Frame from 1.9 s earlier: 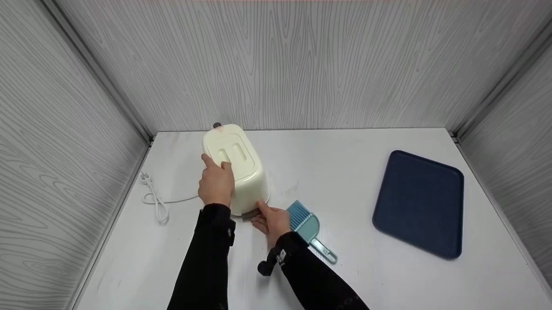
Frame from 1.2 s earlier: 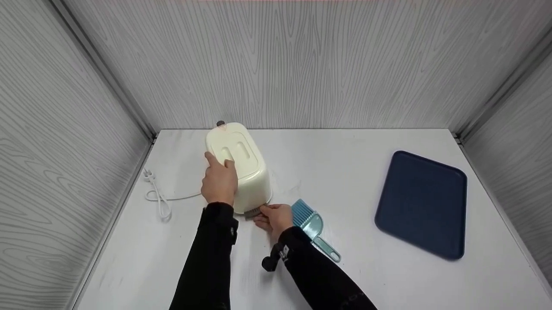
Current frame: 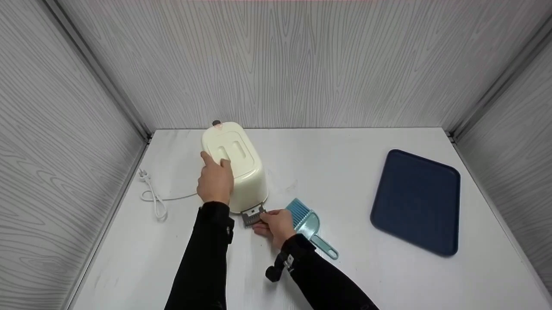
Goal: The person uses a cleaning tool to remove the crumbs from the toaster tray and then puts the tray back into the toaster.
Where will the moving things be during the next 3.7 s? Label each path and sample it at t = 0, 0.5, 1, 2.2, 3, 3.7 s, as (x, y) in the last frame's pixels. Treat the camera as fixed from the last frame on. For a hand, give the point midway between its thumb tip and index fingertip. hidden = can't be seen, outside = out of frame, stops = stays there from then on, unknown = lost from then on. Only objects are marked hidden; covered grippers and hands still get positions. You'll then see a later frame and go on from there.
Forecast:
metal crumb tray: (254, 215) (254, 216) (255, 217) (259, 221) (261, 226) (263, 229)
right hand: (258, 210) (260, 212) (260, 214) (267, 223) (273, 231) (277, 236)

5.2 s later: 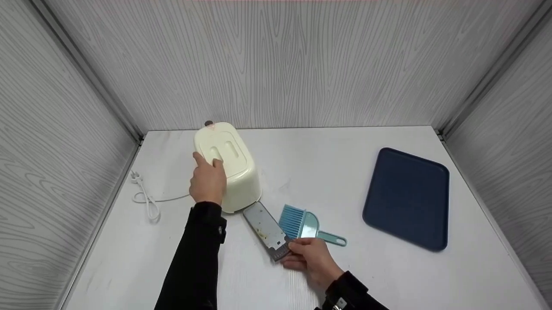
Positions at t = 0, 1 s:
metal crumb tray: (267, 232) (286, 212)
right hand: (286, 240) (303, 223)

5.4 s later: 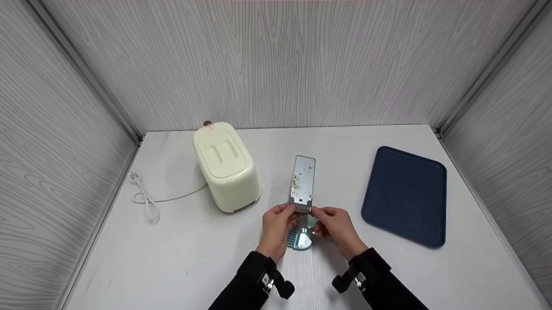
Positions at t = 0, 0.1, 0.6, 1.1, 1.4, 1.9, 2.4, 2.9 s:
dark blue plastic tray: (405, 196) (405, 196) (405, 196) (405, 196) (405, 196) (405, 196) (404, 195) (382, 191)
right hand: (308, 208) (312, 206) (355, 183) (414, 181) (433, 196) (421, 203) (422, 204) (398, 200)

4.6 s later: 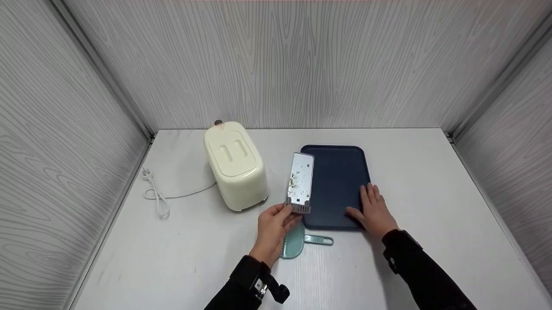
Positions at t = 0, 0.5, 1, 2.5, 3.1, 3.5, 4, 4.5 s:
teal hand brush: (295, 239) (295, 239) (295, 239) (322, 245) (341, 238) (334, 242) (341, 241) (371, 213)
right hand: (352, 194) (324, 211) (312, 236) (349, 243) (355, 209) (328, 224) (339, 221) (376, 195)

